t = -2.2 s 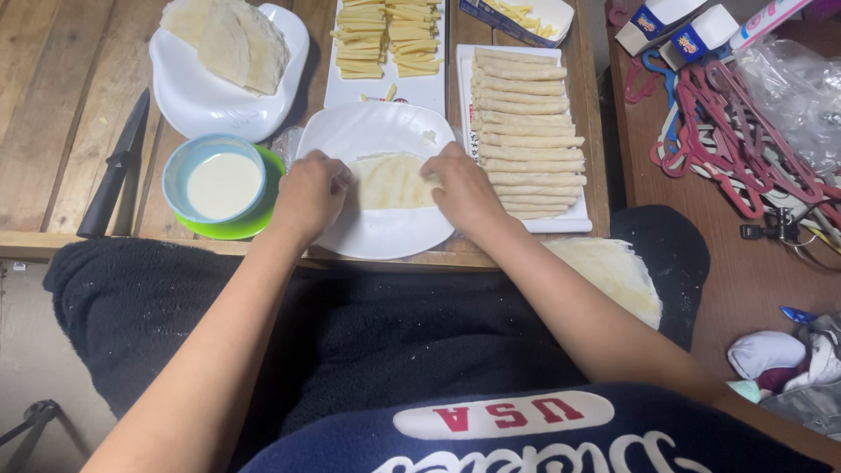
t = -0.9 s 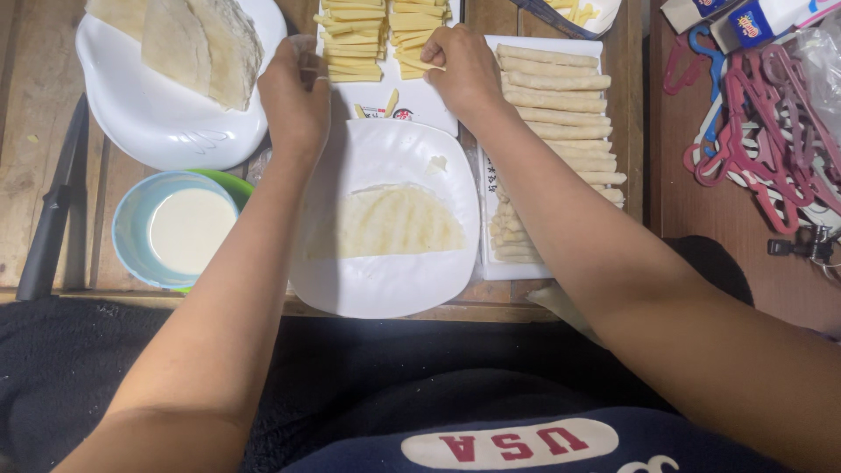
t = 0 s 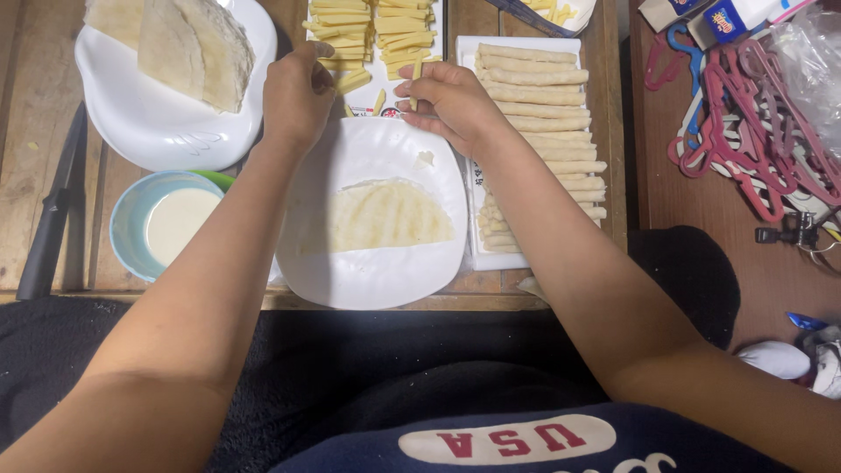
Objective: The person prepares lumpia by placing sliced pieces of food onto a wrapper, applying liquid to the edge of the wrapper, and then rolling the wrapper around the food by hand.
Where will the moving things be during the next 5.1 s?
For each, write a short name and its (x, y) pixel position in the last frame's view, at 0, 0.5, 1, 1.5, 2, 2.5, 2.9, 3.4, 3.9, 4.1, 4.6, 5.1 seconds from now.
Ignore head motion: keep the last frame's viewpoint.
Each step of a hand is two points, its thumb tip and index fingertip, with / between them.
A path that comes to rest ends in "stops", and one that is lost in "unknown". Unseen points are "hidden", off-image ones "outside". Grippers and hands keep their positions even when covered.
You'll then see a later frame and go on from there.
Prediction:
yellow cheese strip: (352, 81) (365, 74) (335, 72) (343, 158) (338, 194) (331, 214) (330, 220) (333, 224) (332, 228) (329, 229) (319, 227) (336, 225)
yellow cheese strip: (415, 81) (398, 64) (417, 53) (397, 153) (371, 172) (375, 177) (370, 211) (366, 213) (362, 220) (361, 219) (372, 212) (372, 215)
left hand: (325, 88)/(328, 51) (350, 73)/(330, 37) (313, 80)/(295, 57) (350, 185)/(316, 135) (321, 215)/(308, 156) (314, 224)/(310, 168) (303, 235)/(303, 179) (311, 232)/(328, 179) (312, 233)/(330, 182) (307, 233)/(315, 178) (244, 202)/(221, 141) (325, 227)/(338, 173)
right hand: (410, 87)/(401, 76) (371, 64)/(377, 68) (401, 76)/(407, 63) (380, 163)/(379, 161) (364, 190)/(358, 183) (379, 197)/(369, 180) (378, 223)/(368, 195) (383, 214)/(368, 203) (376, 221)/(361, 213) (377, 216)/(361, 201) (419, 185)/(408, 152) (396, 213)/(369, 189)

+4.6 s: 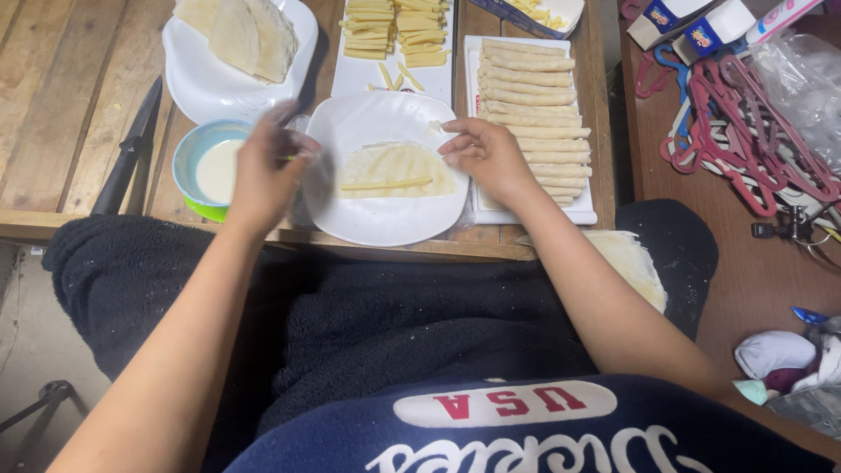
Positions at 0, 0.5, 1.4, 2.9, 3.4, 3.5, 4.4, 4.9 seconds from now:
yellow cheese strip: (364, 187) (379, 186) (383, 190) (374, 186) stops
left hand: (306, 156)/(295, 101) (369, 188)/(385, 142) (372, 195)/(388, 140) (299, 159)/(276, 110) (360, 188)/(373, 140) (357, 186)/(373, 140) (349, 170)/(339, 122) (308, 171)/(294, 145)
right hand: (453, 161)/(445, 132) (431, 185)/(409, 161) (429, 186)/(411, 157) (466, 174)/(460, 157) (422, 185)/(408, 177) (421, 185)/(407, 177) (457, 190)/(463, 183) (453, 186)/(455, 180)

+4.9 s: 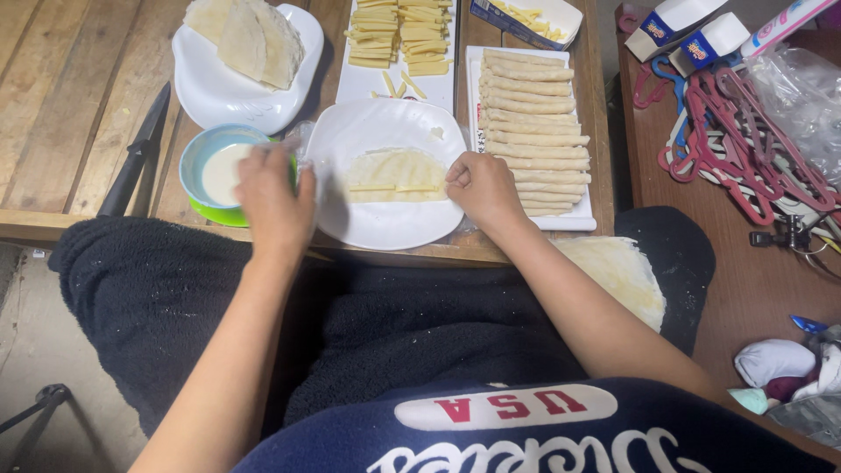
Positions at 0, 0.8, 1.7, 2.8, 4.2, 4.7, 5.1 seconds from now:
thin pale lumpia wrapper: (393, 176) (393, 176) (393, 176) (403, 174) (413, 169) (416, 175) (397, 175)
left hand: (308, 171)/(295, 145) (432, 190)/(433, 171) (338, 189)/(343, 177) (382, 188)/(387, 171) (397, 192)/(412, 174) (400, 169)/(422, 154) (350, 150)/(367, 119)
right hand: (452, 187)/(454, 182) (455, 190)/(462, 169) (453, 191)/(461, 169) (430, 195)/(427, 184) (432, 218)/(425, 198) stops

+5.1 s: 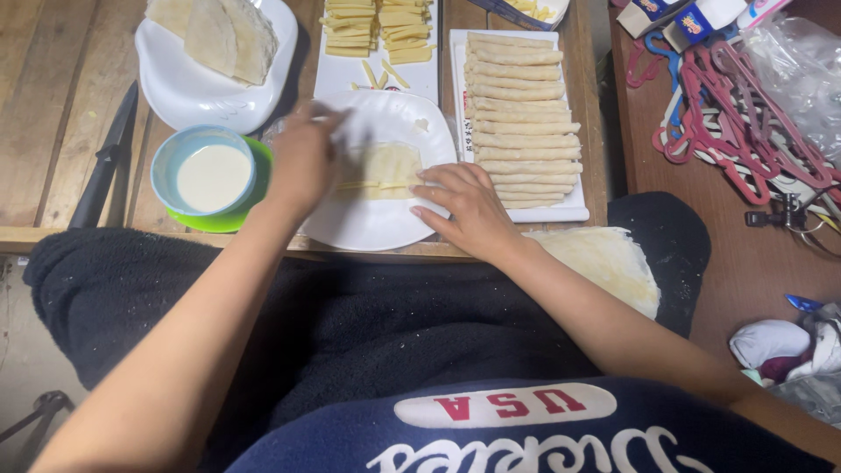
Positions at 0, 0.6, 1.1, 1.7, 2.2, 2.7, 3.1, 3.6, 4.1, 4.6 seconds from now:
thin pale lumpia wrapper: (382, 172) (341, 176) (344, 183) (359, 167) (364, 163) (379, 162) stops
left hand: (333, 147)/(349, 115) (309, 189)/(304, 188) (333, 190)/(308, 147) (317, 192)/(304, 154) (309, 206)/(330, 156) (233, 169)/(211, 180) (280, 134)/(292, 138) (320, 182)/(337, 162) (310, 182)/(344, 169) (322, 177)/(362, 161)
right hand: (418, 213)/(415, 190) (347, 156)/(330, 145) (352, 171)/(334, 163) (369, 201)/(343, 187) (369, 203)/(347, 193) (352, 216)/(339, 192) (343, 228)/(337, 185) (346, 231)/(346, 182) (344, 235)/(344, 184) (344, 239)/(344, 188)

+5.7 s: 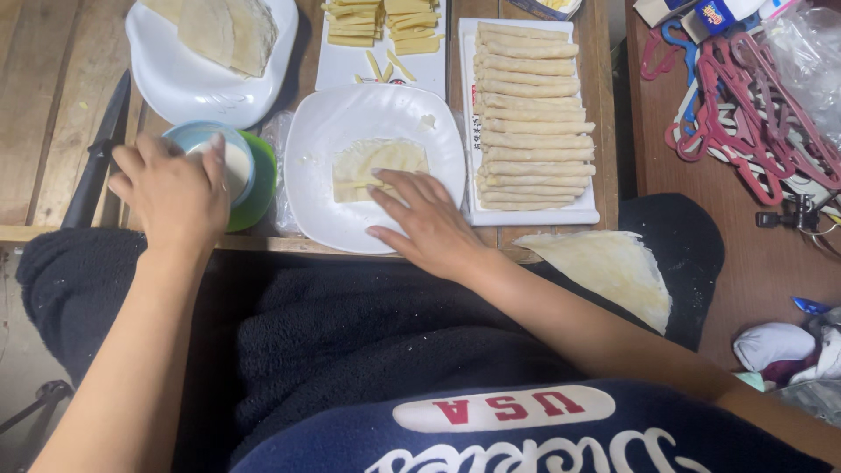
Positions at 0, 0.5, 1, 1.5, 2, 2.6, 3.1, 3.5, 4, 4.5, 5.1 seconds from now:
left hand: (219, 149)/(198, 173) (362, 172)/(360, 143) (374, 177)/(358, 150) (391, 173)/(373, 137) (410, 185)/(426, 161) (396, 166)/(404, 132) (380, 147)/(387, 114) (316, 204)/(335, 143) (328, 191)/(333, 117) (326, 166)/(320, 95) (325, 174)/(287, 100)
right hand: (373, 233)/(373, 188) (413, 218)/(422, 181) (414, 220)/(424, 183) (415, 221)/(425, 182) (414, 222)/(423, 184) (413, 221)/(422, 183) (417, 216)/(423, 185) (437, 195)/(429, 189) (427, 185)/(427, 180) (428, 151)/(428, 151) (419, 169)/(428, 153)

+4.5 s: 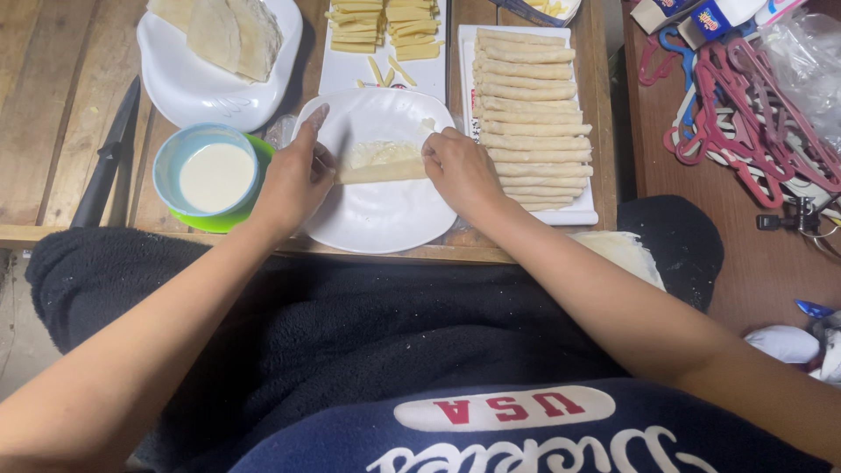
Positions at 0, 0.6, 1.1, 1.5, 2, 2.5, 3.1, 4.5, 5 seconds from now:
left hand: (330, 174)/(324, 104) (329, 181)/(293, 109) (337, 186)/(331, 107) (340, 176)/(340, 107) (340, 172)/(346, 104) (352, 189)/(363, 171) (351, 179)/(364, 169) (342, 170)/(351, 161) (338, 168)/(353, 161)
right hand: (430, 159)/(431, 159) (422, 176)/(431, 161) (415, 173)/(422, 166) (417, 170)/(423, 165) (417, 167)/(417, 162) (409, 183)/(398, 169) (409, 172)/(405, 168) (415, 173)/(415, 163) (419, 165)/(416, 159)

